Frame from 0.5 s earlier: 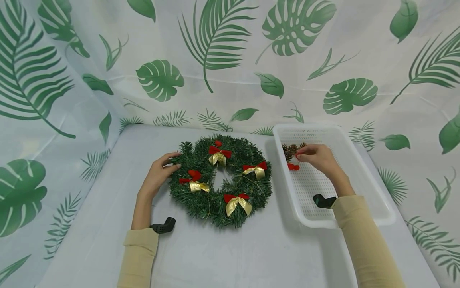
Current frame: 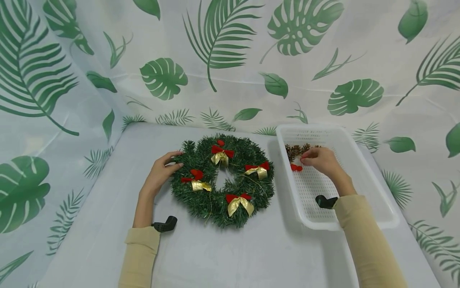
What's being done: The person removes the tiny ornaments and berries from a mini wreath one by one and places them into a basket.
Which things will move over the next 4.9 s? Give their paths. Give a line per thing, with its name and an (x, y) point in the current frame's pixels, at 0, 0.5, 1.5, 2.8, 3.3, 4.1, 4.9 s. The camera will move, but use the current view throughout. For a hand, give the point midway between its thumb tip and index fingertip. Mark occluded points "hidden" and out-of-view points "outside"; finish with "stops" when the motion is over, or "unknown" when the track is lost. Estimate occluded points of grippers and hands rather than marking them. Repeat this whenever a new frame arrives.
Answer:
right hand: (308, 159) (310, 164) (310, 165) (298, 156) (288, 159) (268, 163) (239, 161)

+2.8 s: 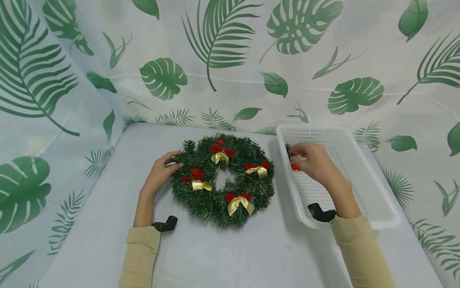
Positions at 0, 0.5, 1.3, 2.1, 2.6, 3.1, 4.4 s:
right hand: (298, 156) (288, 158) (268, 162) (239, 161) (226, 162) (212, 163) (198, 170)

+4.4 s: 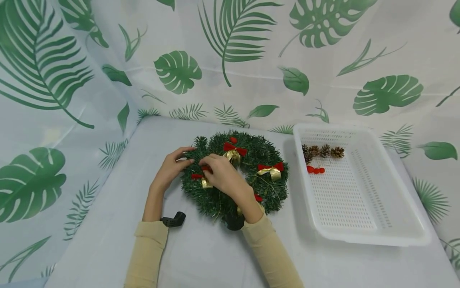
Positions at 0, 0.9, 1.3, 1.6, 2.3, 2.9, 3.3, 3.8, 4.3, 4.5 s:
small red pom-pom berry: (206, 168) (206, 168) (207, 167) (208, 167) (231, 163) (247, 163) (256, 164) (269, 162) (284, 160) (290, 158)
right hand: (209, 168) (210, 168) (211, 170) (212, 168) (234, 166) (250, 165) (261, 165) (274, 164) (289, 161) (294, 159)

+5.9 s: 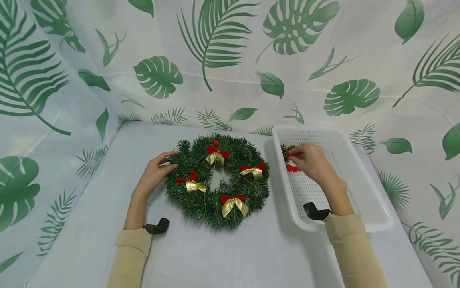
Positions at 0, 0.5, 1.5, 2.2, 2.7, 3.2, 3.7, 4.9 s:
small red pom-pom berry: (295, 155) (298, 159) (295, 172) hidden hidden (292, 174) stops
right hand: (298, 156) (300, 160) (300, 171) (298, 172) (298, 173) (298, 169) (298, 161) (285, 151)

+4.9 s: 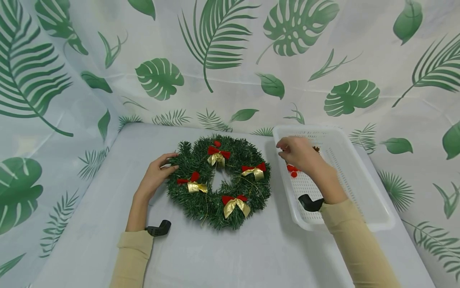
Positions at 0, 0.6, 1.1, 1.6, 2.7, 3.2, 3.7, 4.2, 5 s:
right hand: (286, 151) (270, 148) (259, 147) (249, 146) (231, 143) (225, 142) (223, 143) (221, 143) (226, 142)

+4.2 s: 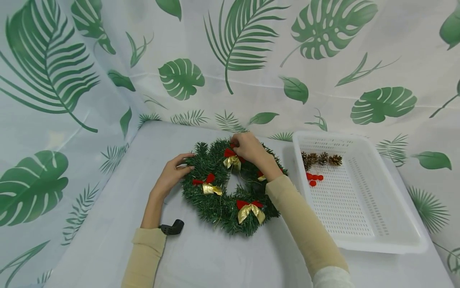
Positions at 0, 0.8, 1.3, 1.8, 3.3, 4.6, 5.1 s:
small red pom-pom berry: (234, 144) (238, 143) (246, 142) (252, 143) (278, 146) (309, 155) (317, 161)
right hand: (239, 145) (244, 145) (249, 143) (256, 145) (282, 148) (317, 155) (325, 162)

